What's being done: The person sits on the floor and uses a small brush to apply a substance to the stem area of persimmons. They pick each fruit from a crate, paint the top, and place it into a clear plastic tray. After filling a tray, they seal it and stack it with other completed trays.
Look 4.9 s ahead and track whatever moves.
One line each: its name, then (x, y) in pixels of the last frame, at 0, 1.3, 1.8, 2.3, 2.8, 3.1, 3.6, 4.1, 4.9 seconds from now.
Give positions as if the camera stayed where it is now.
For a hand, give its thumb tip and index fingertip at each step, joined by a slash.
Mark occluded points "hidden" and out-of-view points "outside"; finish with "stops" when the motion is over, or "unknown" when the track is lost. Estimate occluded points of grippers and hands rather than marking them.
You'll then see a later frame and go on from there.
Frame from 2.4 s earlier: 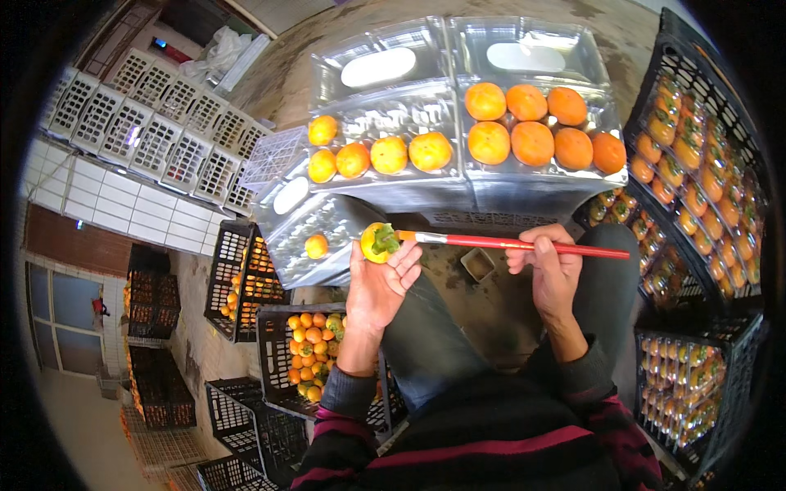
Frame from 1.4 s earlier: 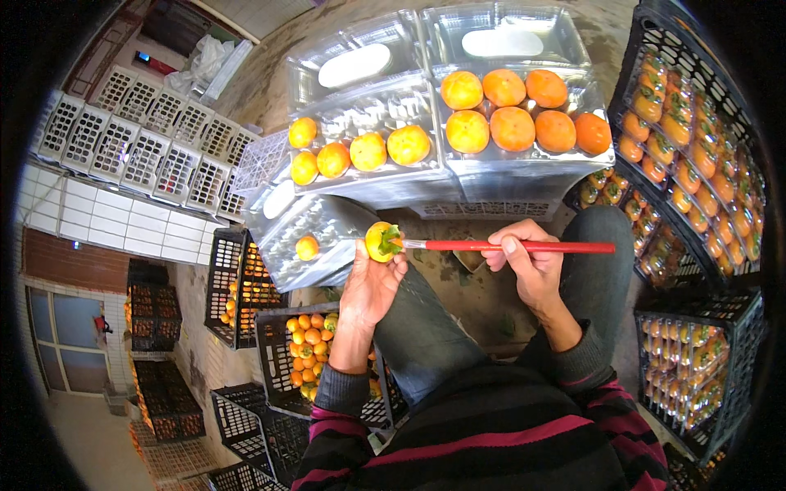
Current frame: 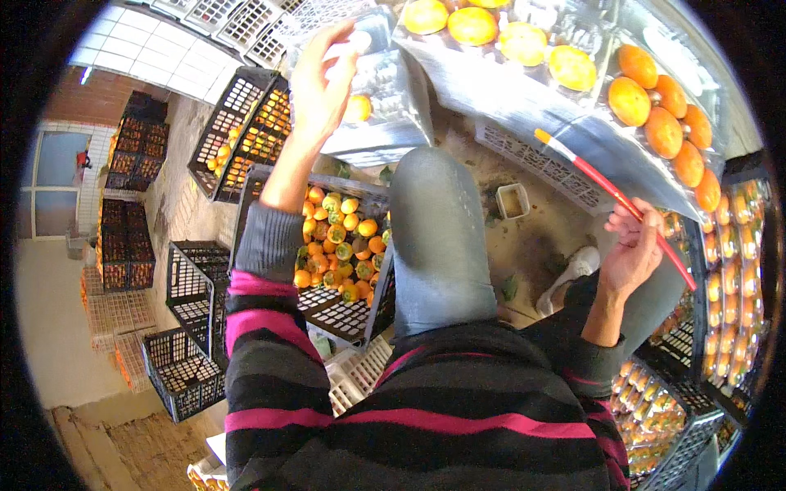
red-handled paintbrush: (614, 196) (592, 194) (594, 197) (591, 202) (599, 207) (600, 208) (596, 209) (601, 210) (596, 217)
yellow persimmon: hidden hidden hidden (343, 198) (355, 168) (308, 155) (312, 138) (421, 136) (466, 160)
small orange persimmon: hidden hidden hidden (347, 228) (364, 209) (307, 185) hidden hidden hidden
left hand: (355, 48)/(351, 30) (370, 221)/(380, 228) (401, 233)/(389, 238) (355, 216)/(334, 179) (365, 191)/(350, 147) (295, 157)/(308, 151) (311, 152)/(309, 118) (432, 161)/(401, 106) (446, 145)/(472, 141)
right hand: (654, 217)/(636, 201) (626, 203)/(611, 195) (628, 204)/(612, 197) (623, 206)/(606, 201) (630, 212)/(610, 204) (627, 211)/(611, 205) (623, 211)/(604, 205) (627, 215)/(608, 207) (619, 221)/(601, 214)

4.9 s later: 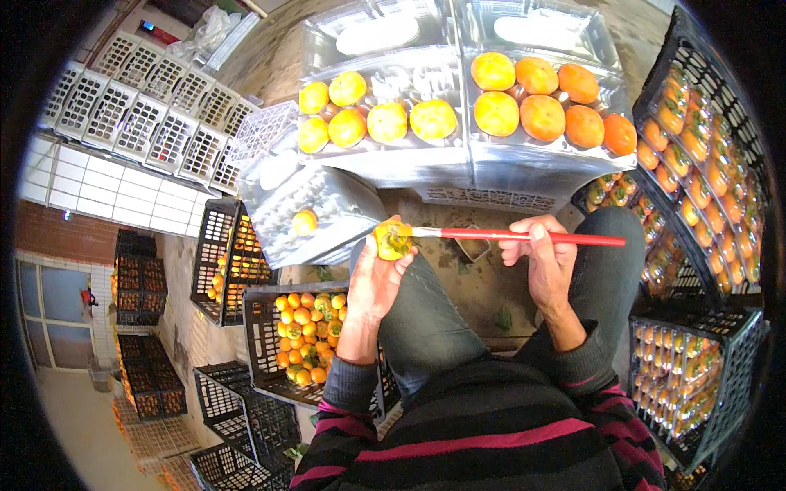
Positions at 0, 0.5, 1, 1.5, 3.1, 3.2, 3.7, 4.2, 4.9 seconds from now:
red-handled paintbrush: (512, 234) (521, 230) (516, 229) (516, 226) (501, 232) (491, 242) (489, 268) (493, 264) (504, 238)
yellow persimmon: (392, 239) (359, 208) (384, 79) stops
yellow-orange persimmon: hidden hidden hidden hidden (326, 298) (339, 290) (374, 274) (373, 265) (425, 72)
left hand: (369, 236)/(394, 219) (360, 230)/(353, 186) (386, 96)/(379, 65) (348, 101)/(339, 72) (313, 313)/(320, 288) (320, 300)/(335, 270) (368, 291)/(366, 250) (365, 284)/(365, 244) (419, 91)/(424, 50)
right hand: (535, 226)/(517, 228) (543, 220)/(523, 223) (533, 219)/(514, 222) (543, 217)/(525, 219) (538, 219)/(517, 221) (523, 227)/(503, 231) (500, 257)/(483, 261) (503, 254)/(485, 258) (511, 231)/(495, 233)

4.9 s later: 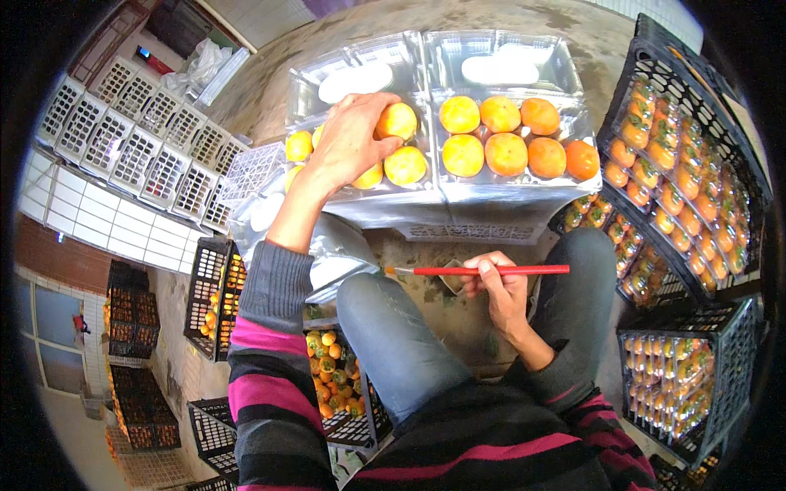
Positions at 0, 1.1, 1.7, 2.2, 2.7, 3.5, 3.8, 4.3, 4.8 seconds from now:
yellow persimmon: (363, 131) (363, 131) (363, 131) (363, 131) (363, 131) (244, 187) (288, 227) (301, 225) (300, 228)
yellow-orange persimmon: (397, 122) (304, 216) (312, 250) stops
left hand: (393, 138)/(397, 99) (320, 228)/(288, 207) (319, 258)/(310, 237) (316, 258)/(310, 238) (274, 184)/(275, 173) (252, 192)/(240, 182) (295, 227)/(280, 226) (309, 222)/(285, 223) (307, 192)/(293, 173)

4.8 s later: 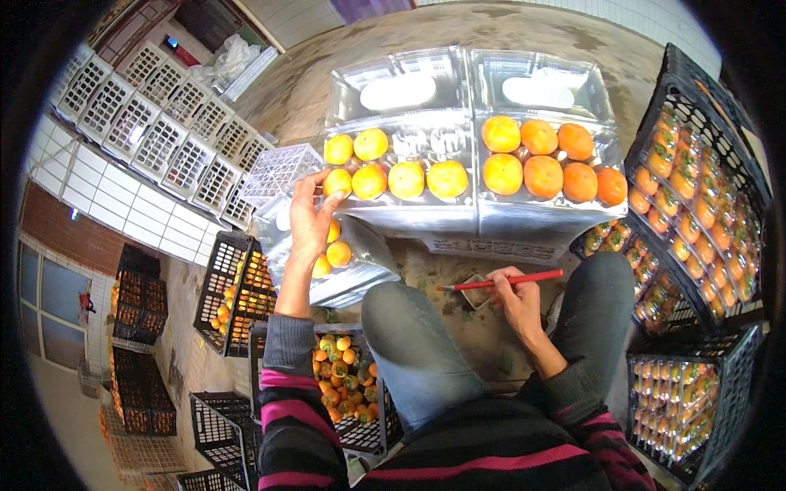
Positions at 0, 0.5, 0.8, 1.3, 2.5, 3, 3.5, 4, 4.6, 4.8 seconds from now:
red-handled paintbrush: (502, 281) (499, 280) (503, 280) (511, 278) (502, 281) (499, 283) (499, 282) (514, 282) (490, 296) (490, 292)
large orange persimmon: hidden hidden hidden hidden hidden hidden hidden (333, 382) (328, 342) (347, 327)
small orange persimmon: hidden hidden hidden hidden hidden hidden hidden (335, 396) (330, 381) (347, 370)
left hand: (342, 195)/(329, 174) (456, 204)/(455, 156) (446, 197)/(463, 167) (400, 209)/(390, 171) (387, 373)/(379, 365) (341, 383)/(332, 380) (340, 397)/(322, 395) (334, 380)/(332, 379) (318, 360)/(326, 336) (336, 347)/(345, 311)
right hand: (499, 275)/(492, 280) (497, 274)/(489, 278) (497, 274)/(490, 279) (504, 273)/(497, 279) (507, 272)/(501, 274) (505, 272)/(499, 275) (505, 272)/(499, 276) (507, 278)/(507, 281) (485, 298)/(484, 295) (485, 291)/(488, 290)

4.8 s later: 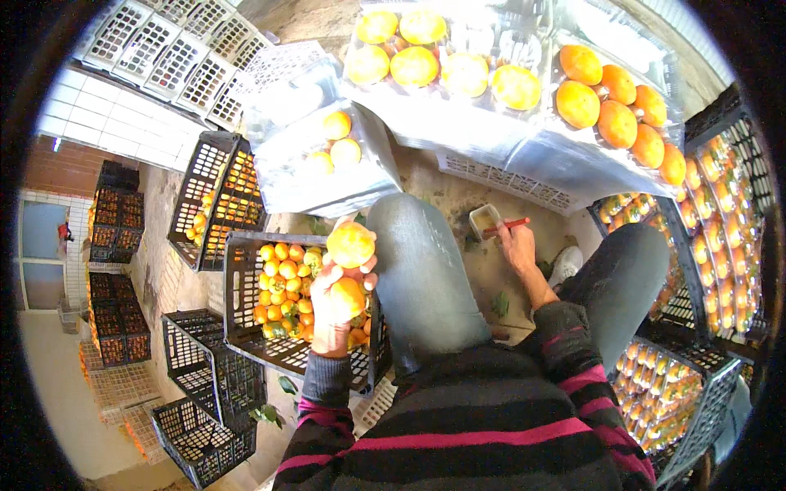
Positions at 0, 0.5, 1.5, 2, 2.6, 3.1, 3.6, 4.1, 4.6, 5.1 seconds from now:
red-handled paintbrush: (504, 227) (518, 214) (591, 261) (592, 268) (593, 263) (598, 247) (592, 241) (593, 243) (601, 245) (594, 246)
large orange persimmon: (350, 244) (388, 207) (461, 211) (461, 217) (470, 203) (471, 190) (608, 132) (671, 129) stops
small orange persimmon: (345, 298) (403, 255) (451, 256) (446, 261) (465, 252) (460, 216) (584, 149) (526, 166) (482, 181) (465, 200)
left hand: (335, 269)/(348, 225) (365, 213)/(409, 199) (434, 206)/(468, 202) (433, 204)/(468, 206) (465, 212)/(463, 179) (481, 210)/(462, 172) (612, 162)/(609, 110) (671, 136)/(671, 115) (473, 142)/(493, 148) (440, 189)/(474, 191)
right hand: (499, 225)/(501, 225) (516, 210)/(516, 212) (611, 260)/(592, 250) (606, 267)/(589, 256) (600, 260)/(587, 250) (607, 245)/(594, 236) (591, 235)/(580, 231) (593, 237)/(584, 233) (605, 240)/(593, 233) (618, 252)/(599, 240)

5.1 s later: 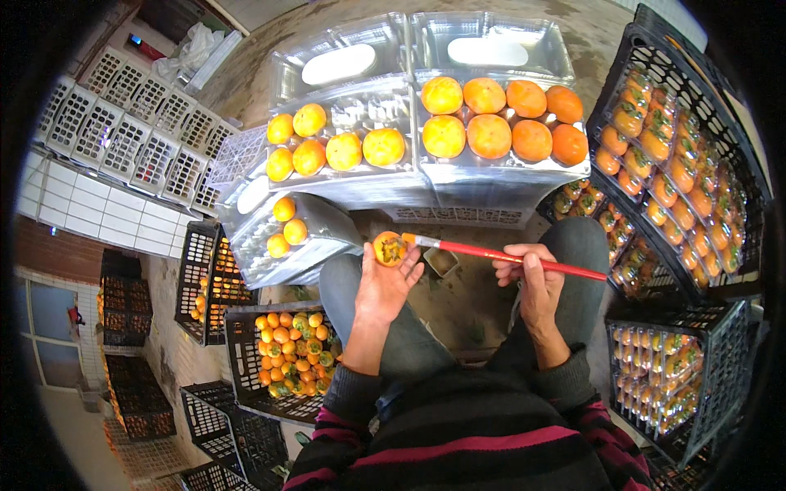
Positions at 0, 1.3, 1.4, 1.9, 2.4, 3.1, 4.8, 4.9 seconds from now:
red-handled paintbrush: (505, 257) (492, 266) (491, 268) (502, 252) (489, 252) (486, 252) (486, 246) (485, 246)
small orange persimmon: (391, 249) (389, 258) (389, 259) (322, 238) (265, 225) stops
left hand: (366, 245)/(398, 238) (373, 261)/(393, 242) (375, 264)/(394, 245) (328, 243)/(326, 224) (274, 232)/(263, 213) (277, 230)/(271, 208) (344, 348)/(346, 351) (350, 349)/(352, 351)
right hand: (531, 254)/(511, 249) (509, 259)/(492, 261) (509, 261)/(492, 263) (530, 250)/(511, 247) (515, 247)/(498, 245) (507, 246)/(492, 246) (511, 238)/(497, 237) (512, 238)/(498, 237)

